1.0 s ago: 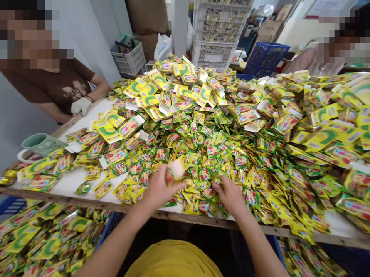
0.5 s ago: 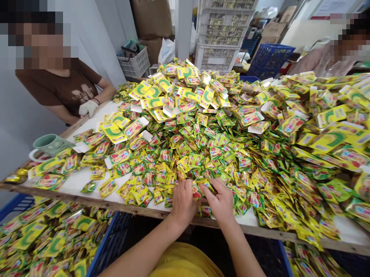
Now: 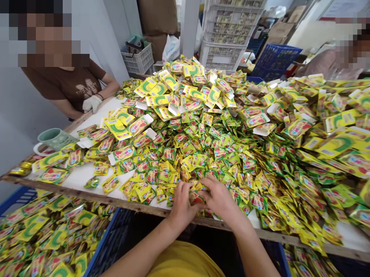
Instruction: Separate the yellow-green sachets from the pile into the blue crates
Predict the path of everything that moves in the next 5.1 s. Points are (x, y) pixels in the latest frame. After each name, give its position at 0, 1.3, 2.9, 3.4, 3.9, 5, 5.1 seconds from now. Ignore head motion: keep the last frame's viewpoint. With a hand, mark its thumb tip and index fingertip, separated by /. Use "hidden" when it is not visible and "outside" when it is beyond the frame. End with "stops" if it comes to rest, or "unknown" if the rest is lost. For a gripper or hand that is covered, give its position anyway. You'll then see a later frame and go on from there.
small yellow-green carton: (195, 197) (187, 199) hidden hidden hidden hidden hidden
small yellow-green carton: (140, 125) (140, 125) (140, 125) (143, 121) (177, 175) (189, 192) (188, 190)
yellow sachet: hidden hidden (202, 160) (201, 160) (208, 165) (194, 182) (191, 182)
left hand: (202, 201)/(194, 189) (187, 188)/(189, 187) unknown
right hand: (203, 191)/(198, 188) (189, 189)/(190, 189) (199, 160)/(204, 160) (196, 159)/(204, 163) (204, 167)/(207, 161) (198, 185)/(192, 180) (196, 182)/(192, 177)

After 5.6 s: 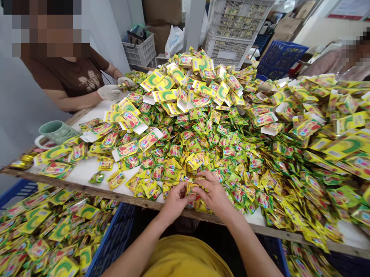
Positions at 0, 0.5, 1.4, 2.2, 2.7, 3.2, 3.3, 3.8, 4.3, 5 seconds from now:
small yellow-green carton: (195, 196) (196, 197) (196, 200) (194, 199) (182, 194) hidden hidden hidden hidden hidden
small yellow-green carton: (150, 139) (150, 139) (150, 139) (150, 139) (150, 139) (150, 139) (150, 139) (152, 139) (194, 183) (187, 193)
green and red sachet: hidden hidden hidden hidden hidden (195, 162) (195, 162) (209, 172) (199, 176) (188, 185)
left hand: (198, 197)/(195, 190) (199, 198)/(196, 192) (192, 195)/(198, 193) (193, 196)/(197, 193) (174, 193)/(179, 183) (71, 200)/(64, 194) (96, 181)/(92, 174) (161, 149)/(159, 134) (194, 187)/(191, 168) (192, 194)/(191, 190)
right hand: (195, 187)/(195, 185) (199, 188)/(195, 183) (201, 194)/(200, 192) (198, 196)/(197, 193) (221, 178)/(218, 174) (192, 161)/(195, 156) (193, 161)/(195, 157) (209, 170)/(213, 174) (199, 176)/(196, 171) (192, 185)/(190, 188)

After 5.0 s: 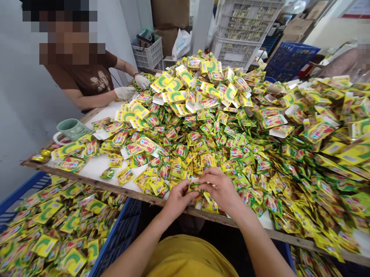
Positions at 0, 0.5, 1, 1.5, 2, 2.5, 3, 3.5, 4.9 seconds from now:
small yellow-green carton: (194, 191) (194, 196) (192, 194) (192, 195) (175, 193) hidden hidden hidden hidden
small yellow-green carton: (149, 146) (149, 146) (149, 146) (149, 146) (149, 146) (149, 146) (147, 145) (193, 179) (193, 197)
yellow sachet: hidden hidden hidden hidden (206, 160) (210, 160) (198, 151) (208, 162) hidden
left hand: (199, 192)/(197, 188) (190, 189)/(197, 186) (189, 183)/(190, 181) (192, 191)/(194, 188) (170, 189)/(174, 180) (100, 188)/(102, 185) (144, 147)/(152, 143) (199, 188)/(190, 178) (191, 190)/(196, 186)
right hand: (199, 183)/(197, 186) (198, 191)/(195, 188) (197, 183)/(193, 183) (196, 192)/(194, 188) (208, 160)/(208, 155) (208, 161)/(208, 155) (205, 155)/(199, 150) (206, 164)/(213, 156) (196, 190)/(194, 189)

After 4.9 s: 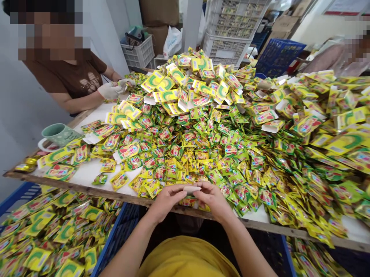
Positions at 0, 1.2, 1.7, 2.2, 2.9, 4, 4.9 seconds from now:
small yellow-green carton: hidden hidden hidden hidden (131, 146) (210, 197) (213, 200)
yellow sachet: hidden hidden (211, 164) (247, 171) (235, 185) (216, 177) (212, 188)
right hand: (192, 190)/(191, 189) (194, 192)/(190, 188) (211, 161)/(217, 164) (246, 170)/(247, 165) (237, 184)/(234, 186) (215, 177)/(214, 174) (219, 192)/(212, 194)

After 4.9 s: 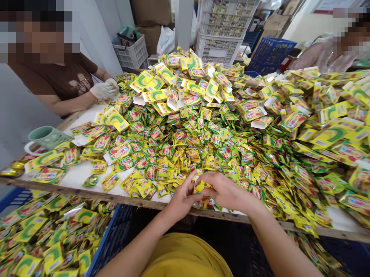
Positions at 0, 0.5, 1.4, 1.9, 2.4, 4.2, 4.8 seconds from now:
small yellow-green carton: (201, 197) (200, 197) (199, 194) (185, 192) (182, 193) hidden hidden
left hand: (205, 196)/(197, 171) (203, 193)/(203, 188) (203, 195)/(203, 185) (181, 192)/(187, 187) (181, 186)/(183, 181) (99, 175)/(97, 170) (170, 115)/(169, 107)
right hand: (207, 189)/(200, 191) (207, 182)/(202, 180) (202, 196)/(200, 190) (196, 191)/(192, 189) (188, 186)/(185, 182) (211, 176)/(208, 177) (212, 177)/(206, 174)

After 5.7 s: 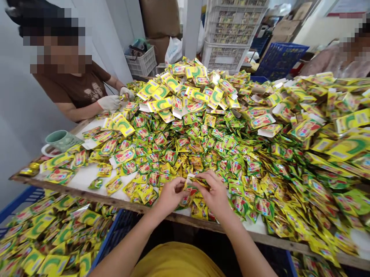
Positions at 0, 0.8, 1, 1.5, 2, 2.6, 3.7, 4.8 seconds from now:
small yellow-green carton: (187, 191) (181, 200) (182, 199) (185, 201) (179, 201) (181, 204) hidden hidden
yellow-green sachet: (198, 179) (186, 190) hidden hidden hidden hidden hidden hidden
left hand: (192, 193)/(191, 186) (184, 200)/(184, 194) (186, 203)/(185, 193) (182, 199)/(186, 194) (179, 192)/(182, 187) (179, 200)/(182, 195) (106, 183)/(107, 178) (165, 115)/(171, 105)
right hand: (195, 182)/(194, 179) (189, 193)/(183, 189) (188, 194)/(184, 198) (191, 194)/(190, 193) (184, 194)/(183, 192) (184, 200)/(182, 198) (205, 196)/(202, 193) (219, 180)/(221, 181)

